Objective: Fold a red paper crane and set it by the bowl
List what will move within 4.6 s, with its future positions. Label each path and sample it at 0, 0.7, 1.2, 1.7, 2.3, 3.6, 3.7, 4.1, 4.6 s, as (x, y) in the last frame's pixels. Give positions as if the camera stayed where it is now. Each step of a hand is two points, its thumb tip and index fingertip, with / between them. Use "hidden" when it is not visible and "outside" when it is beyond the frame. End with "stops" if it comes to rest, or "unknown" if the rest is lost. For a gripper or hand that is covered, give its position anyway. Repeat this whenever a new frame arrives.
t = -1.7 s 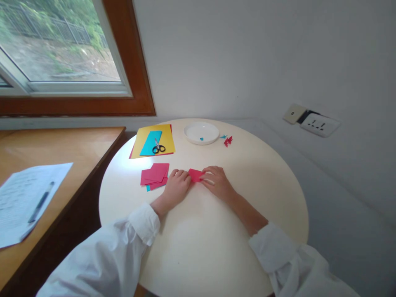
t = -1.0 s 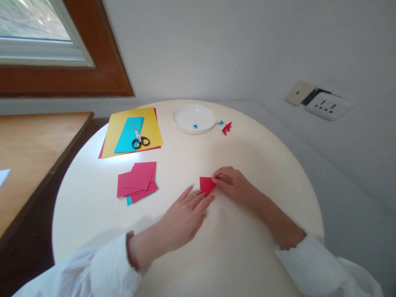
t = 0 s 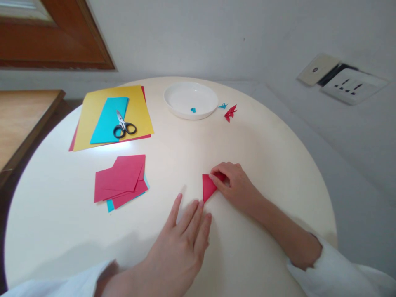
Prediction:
left hand: (205, 238)/(211, 216) (204, 232)/(211, 217) (212, 236)/(213, 209) (213, 241)/(214, 214) (213, 241)/(213, 215) (216, 244)/(214, 217) stops

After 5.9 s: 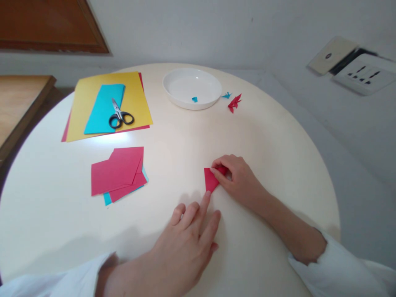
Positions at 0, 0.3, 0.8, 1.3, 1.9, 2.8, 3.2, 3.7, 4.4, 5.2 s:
left hand: (216, 237)/(217, 212) (215, 239)/(218, 213) (218, 238)/(217, 214) (217, 239)/(217, 214) (212, 242)/(218, 223) (214, 225)/(211, 195) (214, 220)/(212, 191) (214, 216)/(214, 186) (214, 217)/(215, 187) (216, 219)/(217, 184)

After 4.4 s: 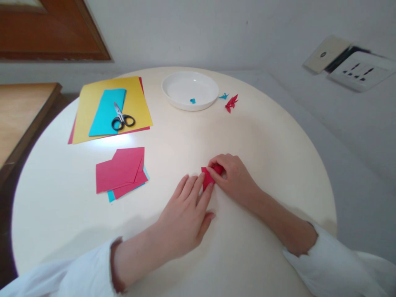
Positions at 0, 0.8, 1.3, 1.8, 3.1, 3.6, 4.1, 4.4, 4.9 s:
left hand: (212, 212)/(213, 184) (214, 214)/(214, 181) (213, 213)/(215, 183) (212, 213)/(215, 183) (213, 220)/(210, 191) stops
right hand: (208, 168)/(209, 171) (209, 171)/(209, 167) (215, 168)/(215, 156) (231, 153)/(224, 147) (212, 173)/(212, 142) (211, 177)/(213, 143) (223, 158)/(219, 157) (215, 169)/(214, 169) (218, 173)/(220, 172)

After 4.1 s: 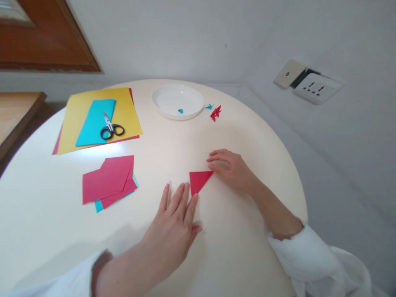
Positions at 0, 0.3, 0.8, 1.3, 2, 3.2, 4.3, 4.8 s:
left hand: (201, 221)/(198, 195) (202, 222)/(198, 195) (201, 221)/(198, 196) (196, 218)/(206, 199) (194, 209)/(193, 188) (194, 210)/(196, 190) (197, 216)/(198, 197) (196, 217)/(195, 196)
right hand: (210, 163)/(207, 162) (203, 174)/(203, 173) (206, 177)/(207, 176) (207, 184)/(204, 186) (206, 189)/(199, 193) (203, 185)/(201, 191) (199, 176)/(200, 179) (199, 175)/(200, 180)

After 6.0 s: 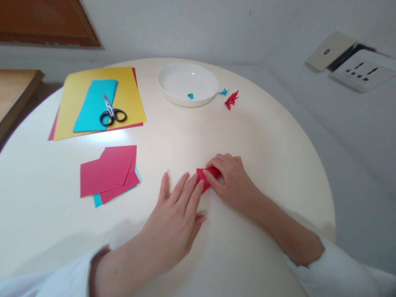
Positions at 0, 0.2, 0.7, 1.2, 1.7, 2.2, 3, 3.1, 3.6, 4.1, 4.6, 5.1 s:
right hand: (205, 170)/(208, 177) (205, 170)/(208, 177) (206, 171)/(208, 177) (211, 170)/(209, 166) (210, 172)/(207, 166) (219, 167)/(214, 154) (209, 174)/(208, 153) (209, 174)/(208, 153) (204, 181)/(202, 159) (219, 169)/(214, 153) (204, 178)/(200, 168) (209, 176)/(209, 179)

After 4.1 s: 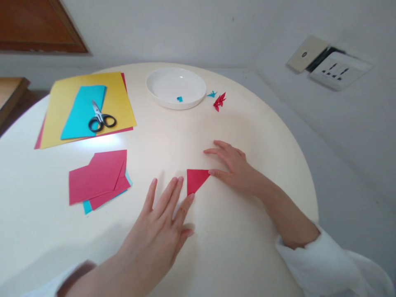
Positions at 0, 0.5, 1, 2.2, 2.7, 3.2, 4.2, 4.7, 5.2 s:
folded red origami paper: (196, 179) (195, 178) (195, 181) (182, 174) (185, 172) (187, 171) (189, 176) (188, 176) (186, 172)
left hand: (195, 224)/(195, 198) (193, 222)/(195, 195) (193, 216)/(195, 197) (172, 173)/(165, 170) (171, 174)/(174, 164) (175, 182)/(177, 173) (175, 182)/(172, 179) (182, 184)/(181, 182) (184, 180)/(184, 182)
right hand: (209, 169)/(204, 153) (195, 178)/(191, 169) (199, 176)/(199, 179) (199, 178)/(195, 179) (205, 169)/(196, 171) (205, 167)/(199, 170) (199, 176)/(203, 169) (190, 181)/(194, 169) (185, 182)/(192, 159)

